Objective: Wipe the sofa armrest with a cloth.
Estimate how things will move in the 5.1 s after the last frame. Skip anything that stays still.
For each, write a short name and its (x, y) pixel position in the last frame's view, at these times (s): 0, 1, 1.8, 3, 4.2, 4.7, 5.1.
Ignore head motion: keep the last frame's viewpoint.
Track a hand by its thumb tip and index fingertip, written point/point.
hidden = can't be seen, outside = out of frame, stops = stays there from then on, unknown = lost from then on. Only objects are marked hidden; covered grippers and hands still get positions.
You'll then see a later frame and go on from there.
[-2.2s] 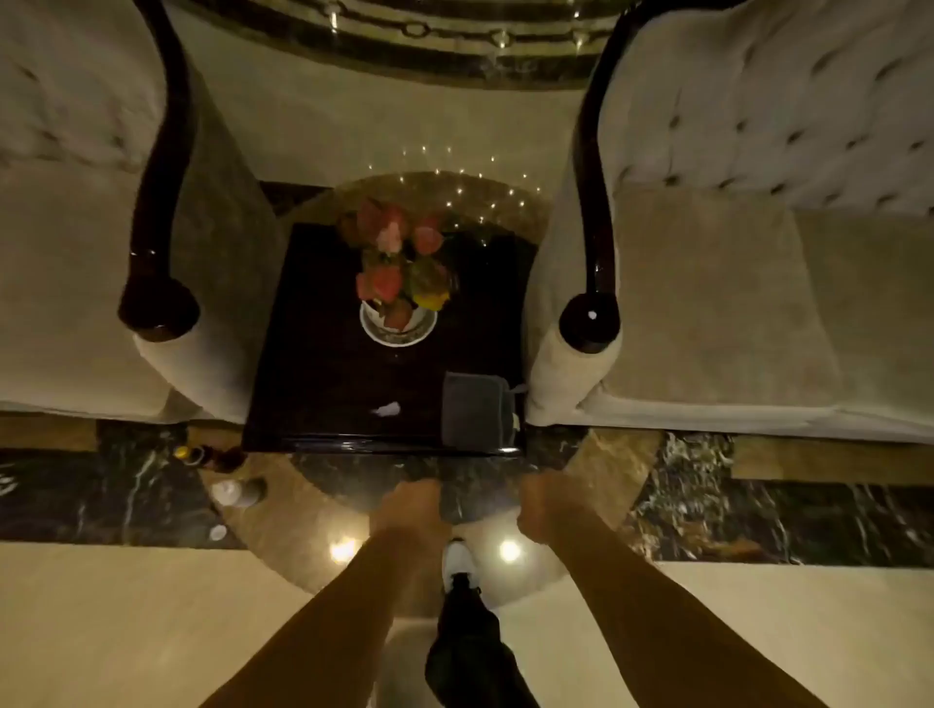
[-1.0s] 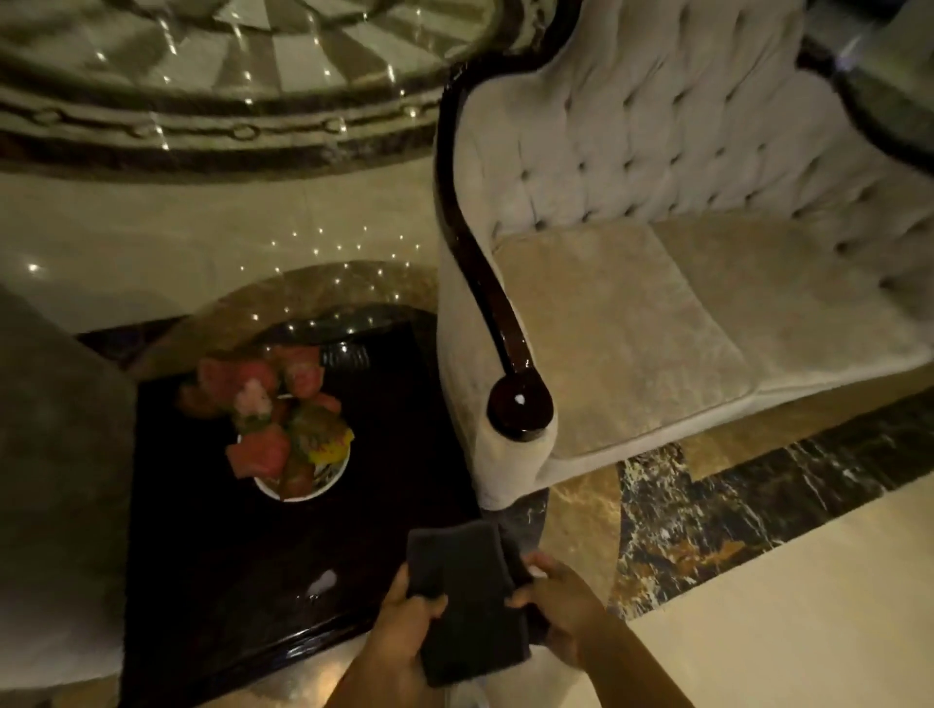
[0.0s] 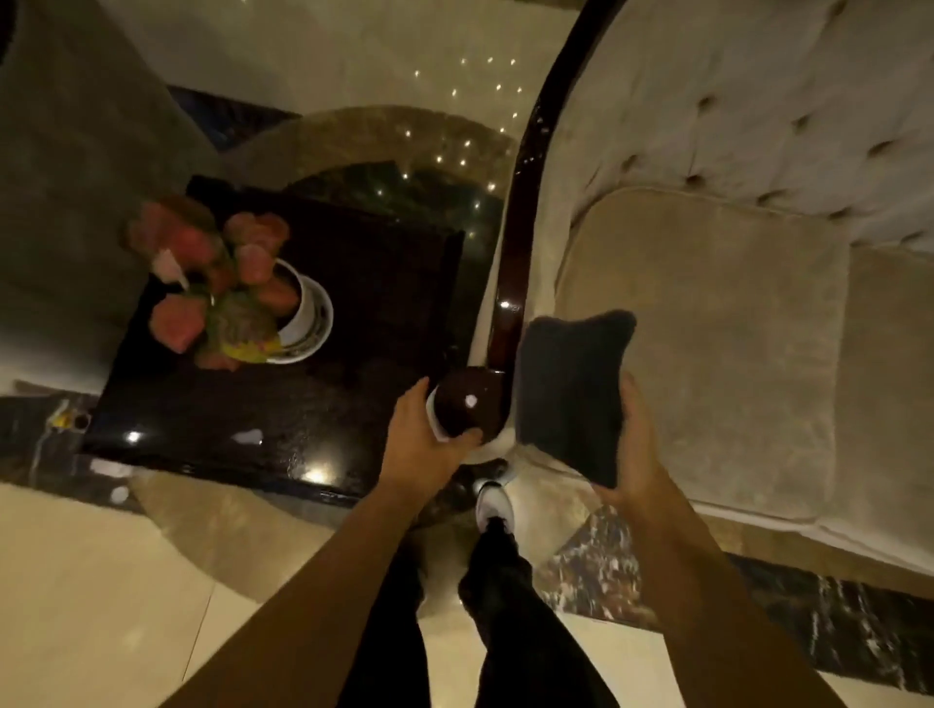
dark gray cloth: (572, 391) (467, 380) (483, 358) (522, 239) outside outside outside
left hand: (481, 433)/(434, 384) (503, 438)/(449, 381) (500, 422)/(452, 371) (542, 312)/(500, 279) (575, 98)/(542, 108) (574, 93)/(542, 103) (574, 90)/(542, 104)
right hand: (594, 367)/(556, 374) (479, 391)/(458, 356) (454, 374)/(452, 350) (502, 274)/(482, 263) (550, 45)/(551, 59) outside (600, 18)/(580, 10)

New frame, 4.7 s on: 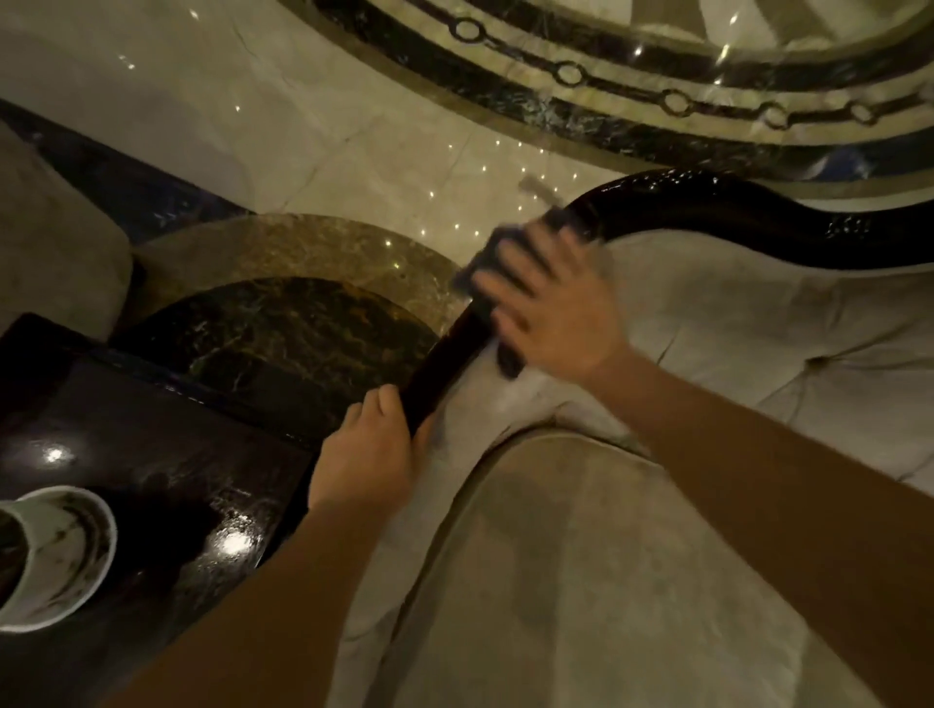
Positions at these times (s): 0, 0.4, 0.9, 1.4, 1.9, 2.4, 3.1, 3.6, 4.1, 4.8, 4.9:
dark gray cloth: (522, 277) (502, 296) (647, 213) (849, 248) outside outside outside outside outside outside outside
left hand: (431, 414)/(400, 398) (431, 412)/(393, 409) (534, 302)/(487, 294) (757, 226)/(731, 182) (744, 231)/(714, 194) outside outside outside outside outside outside
right hand: (514, 274)/(517, 238) (482, 324)/(467, 298) (620, 192)/(625, 170) (856, 229)/(887, 208) outside outside outside outside outside outside outside

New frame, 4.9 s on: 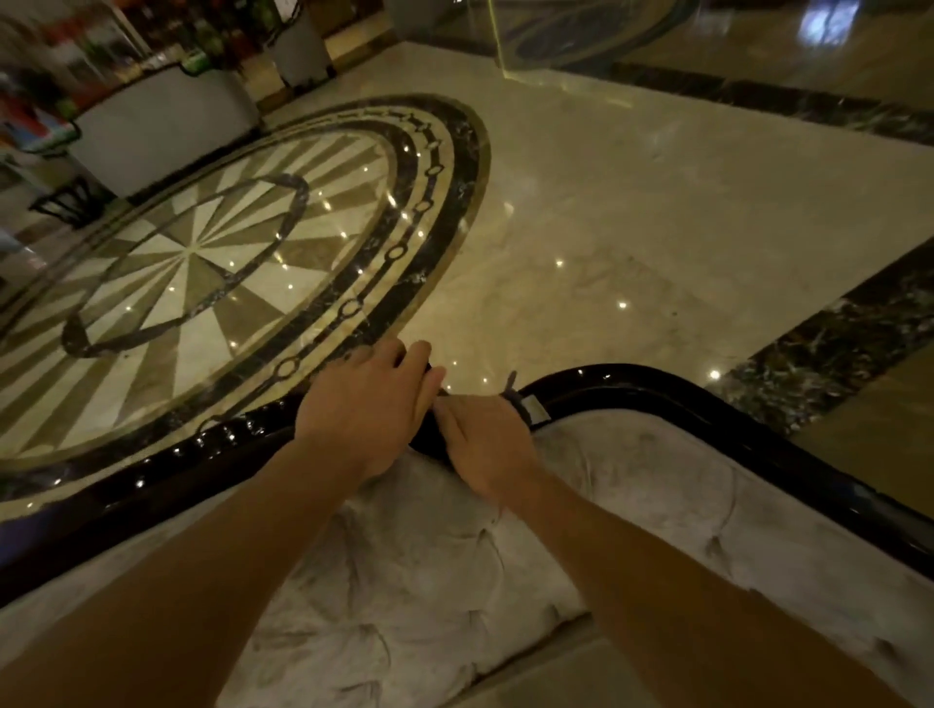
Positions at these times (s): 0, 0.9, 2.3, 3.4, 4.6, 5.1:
dark gray cloth: (514, 409) outside outside outside hidden outside
left hand: (439, 373)/(430, 351) (883, 491)/(858, 483) outside outside outside outside
right hand: (439, 407)/(438, 428) (908, 510)/(906, 500) outside outside unknown

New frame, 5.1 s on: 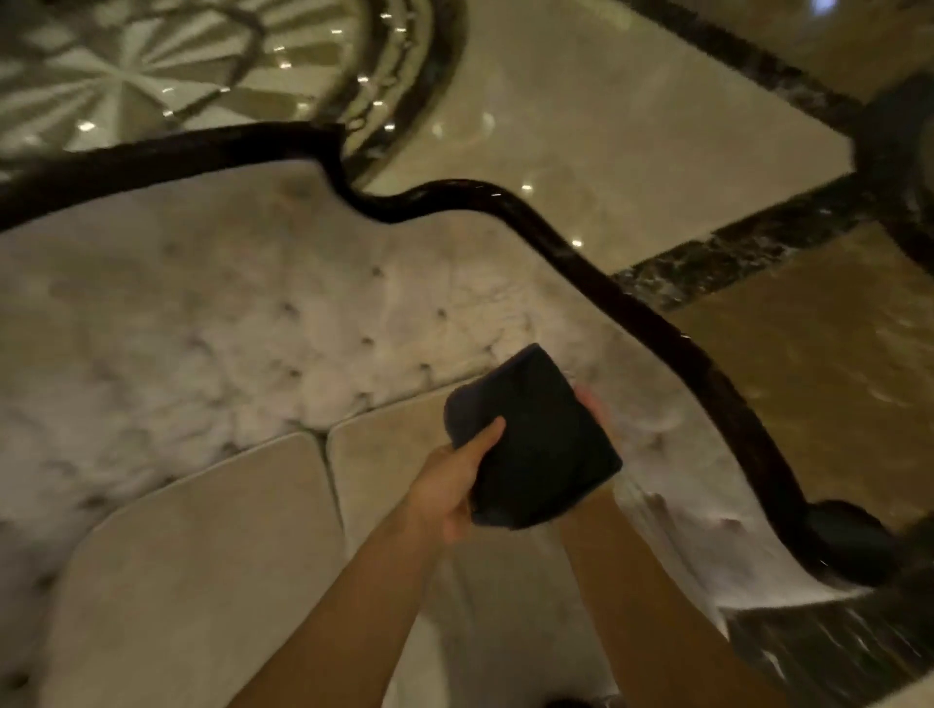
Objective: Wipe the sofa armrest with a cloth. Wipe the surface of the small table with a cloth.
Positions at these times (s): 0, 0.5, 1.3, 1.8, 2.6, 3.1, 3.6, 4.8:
dark gray cloth: (534, 438) outside outside outside outside outside outside outside
left hand: (511, 421)/(509, 440) outside outside outside outside outside outside outside

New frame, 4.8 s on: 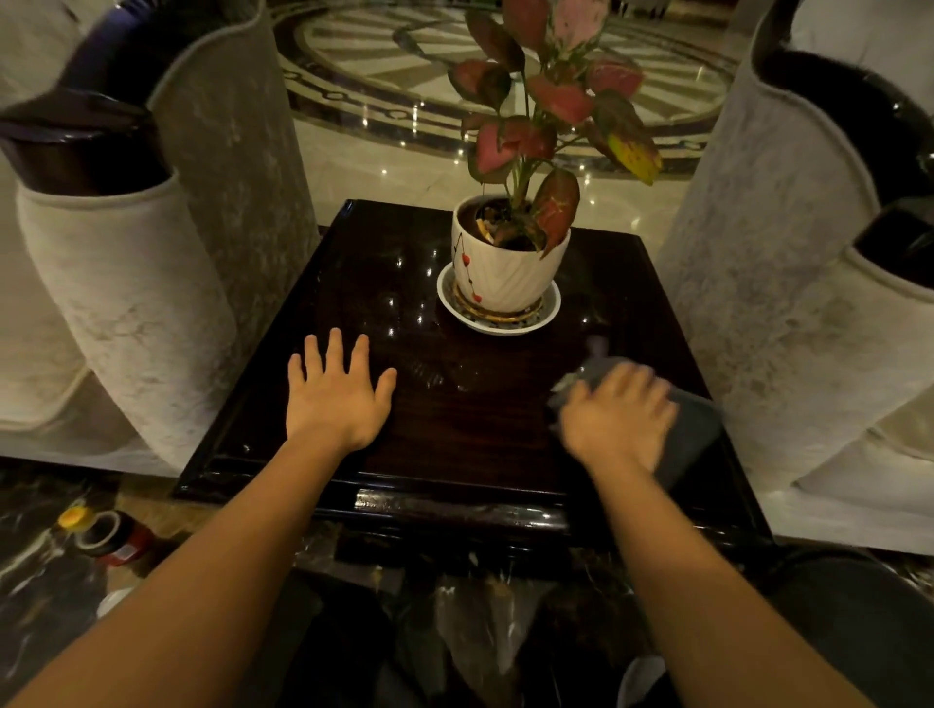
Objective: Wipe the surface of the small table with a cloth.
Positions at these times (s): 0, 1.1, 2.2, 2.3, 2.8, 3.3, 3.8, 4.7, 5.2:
dark gray cloth: (642, 419) (566, 468) (597, 460) (585, 461) (708, 483) (413, 445) (468, 445) (588, 407) (629, 389)
left hand: (391, 369)/(359, 334) (388, 371)/(361, 337) (490, 386)/(455, 359) (489, 390)/(455, 357) (488, 393)/(454, 358) (319, 395)/(323, 365) (318, 381)/(317, 362) (376, 376)/(344, 356) (475, 324)/(454, 322)
right hand: (580, 386)/(628, 370) (532, 453)/(541, 420) (557, 441)/(581, 410) (550, 450)/(561, 412) (671, 463)/(686, 429) (357, 437)/(391, 397) (428, 445)/(439, 399) (553, 386)/(587, 361) (617, 373)/(629, 341)

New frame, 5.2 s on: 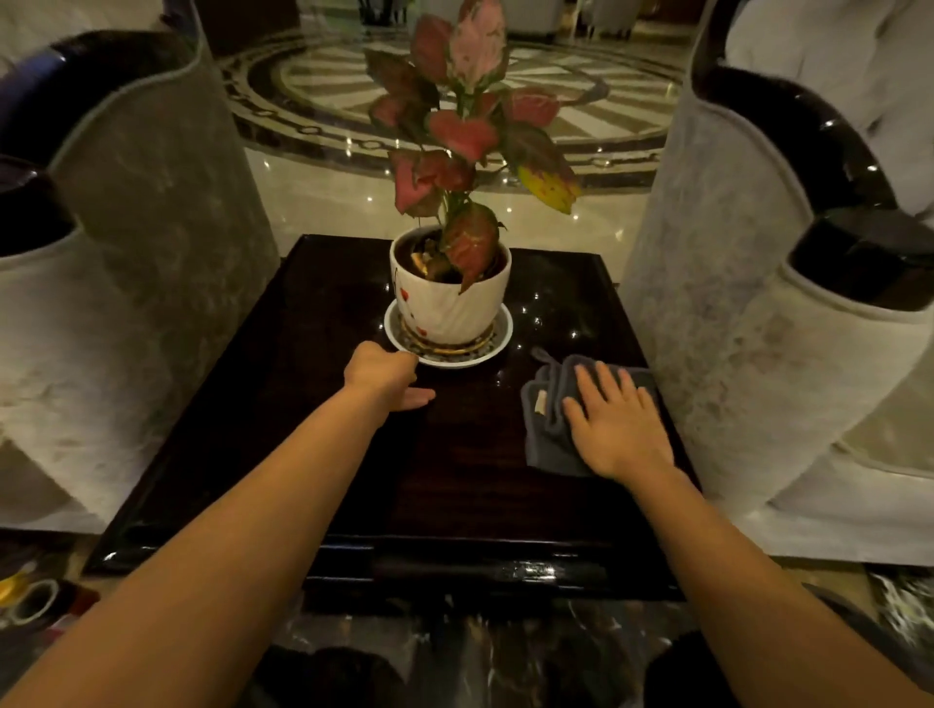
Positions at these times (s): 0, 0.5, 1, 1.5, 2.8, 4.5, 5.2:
dark gray cloth: (584, 416) (544, 383) (494, 463) (561, 280) (480, 332) (481, 351) (457, 386)
red-leaved plant in white pot with saucer: (452, 263) (447, 260) (385, 250) (381, 258) (372, 262) (365, 242) (361, 237)
left hand: (419, 358)/(398, 357) (419, 362)/(425, 349) (371, 349)/(368, 348) (381, 361)/(374, 354) (370, 365)/(358, 356) (364, 329)/(348, 328) (362, 322)/(353, 310)
right hand: (568, 400)/(582, 365) (529, 367)/(524, 333) (487, 455)/(456, 414) (558, 274)/(568, 258) (465, 312)/(471, 291) (479, 347)/(465, 320) (447, 394)/(426, 363)

